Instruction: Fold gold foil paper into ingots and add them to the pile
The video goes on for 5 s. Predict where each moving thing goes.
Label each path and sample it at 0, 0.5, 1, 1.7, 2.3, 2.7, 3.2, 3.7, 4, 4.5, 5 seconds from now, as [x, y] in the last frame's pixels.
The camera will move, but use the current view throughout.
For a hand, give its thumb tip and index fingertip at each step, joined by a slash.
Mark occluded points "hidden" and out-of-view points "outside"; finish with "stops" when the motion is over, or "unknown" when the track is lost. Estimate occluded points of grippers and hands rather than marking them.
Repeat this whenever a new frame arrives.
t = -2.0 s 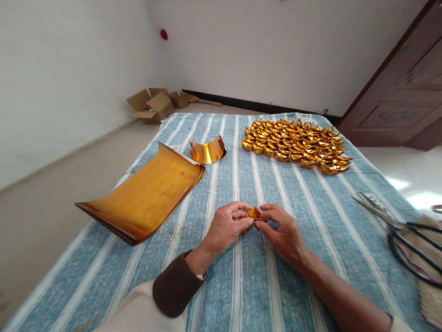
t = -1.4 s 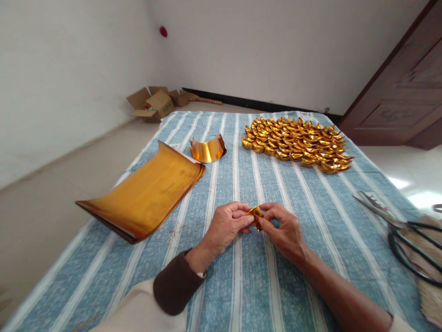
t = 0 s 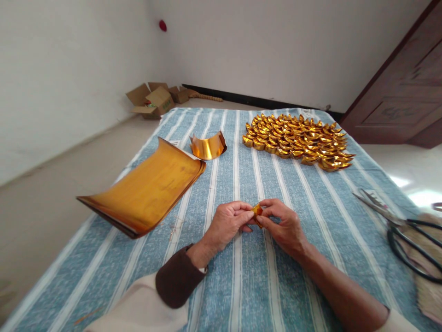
small folded gold foil ingot: [257, 212] [255, 210] [256, 208] [254, 204] stops
left hand: [256, 213]/[256, 213] [255, 212]/[252, 210] [253, 212]/[250, 209] [253, 207]/[249, 208] [252, 206]/[250, 207] [254, 209]/[255, 208] [252, 208]/[250, 213] [253, 206]/[250, 210] stops
right hand: [258, 216]/[261, 223] [257, 218]/[257, 216] [262, 212]/[258, 209] [260, 210]/[260, 207] [257, 213]/[256, 210] [255, 213]/[255, 213] [254, 214]/[253, 215] [255, 215]/[252, 214] [260, 216]/[254, 213] [261, 218]/[251, 211] [262, 218]/[254, 214]

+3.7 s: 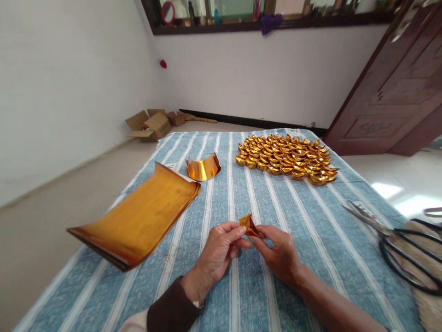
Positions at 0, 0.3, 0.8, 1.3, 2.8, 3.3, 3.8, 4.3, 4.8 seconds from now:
small folded gold foil ingot: [248, 225] [246, 223] [246, 224] [248, 225] [232, 221] [228, 219] [223, 221] [211, 225] [213, 226]
black-handled scissors: [389, 236] [389, 236] [389, 236] [389, 236] [390, 240] [386, 243] [370, 253] [242, 268] [244, 268]
left hand: [249, 227]/[247, 231] [247, 225]/[244, 230] [247, 227]/[243, 229] [248, 227]/[244, 230] [229, 221]/[227, 222] [226, 220]/[225, 222] [221, 222]/[219, 223] [210, 228]/[209, 230] [213, 228]/[211, 232]
right hand: [252, 236]/[249, 234] [257, 236]/[251, 234] [258, 239]/[248, 232] [258, 238]/[251, 235] [396, 258]/[386, 233] [387, 252]/[385, 242] [379, 259]/[369, 242] [264, 268]/[256, 242] [263, 273]/[255, 247]

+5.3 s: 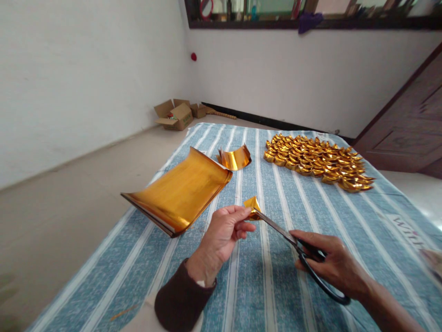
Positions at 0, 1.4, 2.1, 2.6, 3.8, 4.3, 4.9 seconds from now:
black-handled scissors: [298, 245] [302, 248] [301, 247] [301, 247] [306, 248] [346, 246] [412, 243]
left hand: [251, 211]/[250, 212] [254, 209]/[250, 213] [256, 210]/[251, 214] [257, 210]/[251, 214] [253, 207]/[247, 211] [242, 206]/[240, 205] [244, 206]/[243, 206]

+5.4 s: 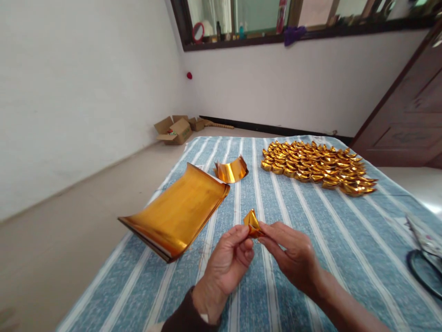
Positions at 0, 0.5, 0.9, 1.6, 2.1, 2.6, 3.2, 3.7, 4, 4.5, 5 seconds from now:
small folded gold foil ingot: [253, 224] [253, 224] [255, 224] [255, 225] [254, 225] [254, 225] [264, 243] [269, 256] [270, 256] [271, 253] [267, 241]
left hand: [250, 228]/[246, 228] [253, 230]/[247, 229] [253, 231]/[249, 230] [252, 232]/[253, 224] [253, 232]/[251, 224] [248, 228]/[251, 224] [260, 238]/[260, 238] [267, 248]/[265, 252] [268, 248]/[265, 251] [267, 244]/[265, 248] [261, 234]/[260, 235]
right hand: [262, 239]/[255, 228] [266, 239]/[254, 238] [268, 238]/[258, 243] [269, 239]/[257, 243] [269, 238]/[259, 246] [266, 237]/[258, 234] [273, 238]/[267, 228] [272, 248]/[269, 251] [272, 245]/[269, 250] [272, 243]/[267, 249] [275, 241]/[265, 247]

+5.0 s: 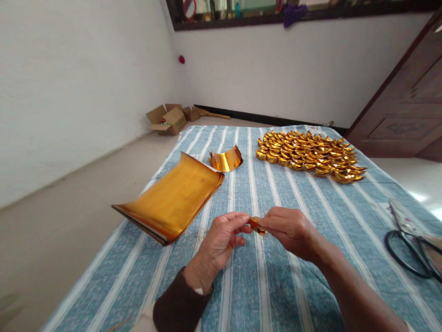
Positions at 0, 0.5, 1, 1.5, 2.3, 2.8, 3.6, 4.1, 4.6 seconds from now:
small folded gold foil ingot: [257, 225] [248, 212] [248, 210] [247, 212] [249, 212] [248, 211] [249, 213] [249, 212] [251, 216]
right hand: [264, 224]/[255, 231] [260, 228]/[250, 231] [257, 221]/[251, 216] [258, 223]/[252, 232] [259, 223]/[256, 236] [256, 223]/[249, 221] [260, 222]/[255, 232] [260, 222]/[253, 229] [263, 216]/[260, 212]

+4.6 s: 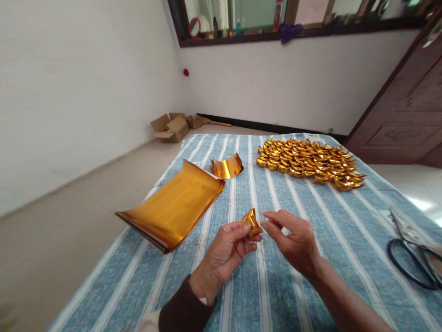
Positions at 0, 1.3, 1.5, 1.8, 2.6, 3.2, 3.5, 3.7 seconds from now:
small folded gold foil ingot: [252, 223] [263, 240] [262, 238] [246, 217] [259, 214] [280, 198] stops
left hand: [255, 227]/[255, 227] [264, 243]/[264, 247] [264, 241]/[266, 242] [250, 221]/[250, 221] [253, 224]/[253, 222] [255, 225]/[256, 227] stops
right hand: [263, 224]/[260, 220] [264, 228]/[263, 232] [263, 225]/[260, 224] [263, 223]/[258, 218] [270, 215]/[265, 218] [290, 197]/[283, 201] [297, 196]/[288, 198] [298, 197]/[288, 199]

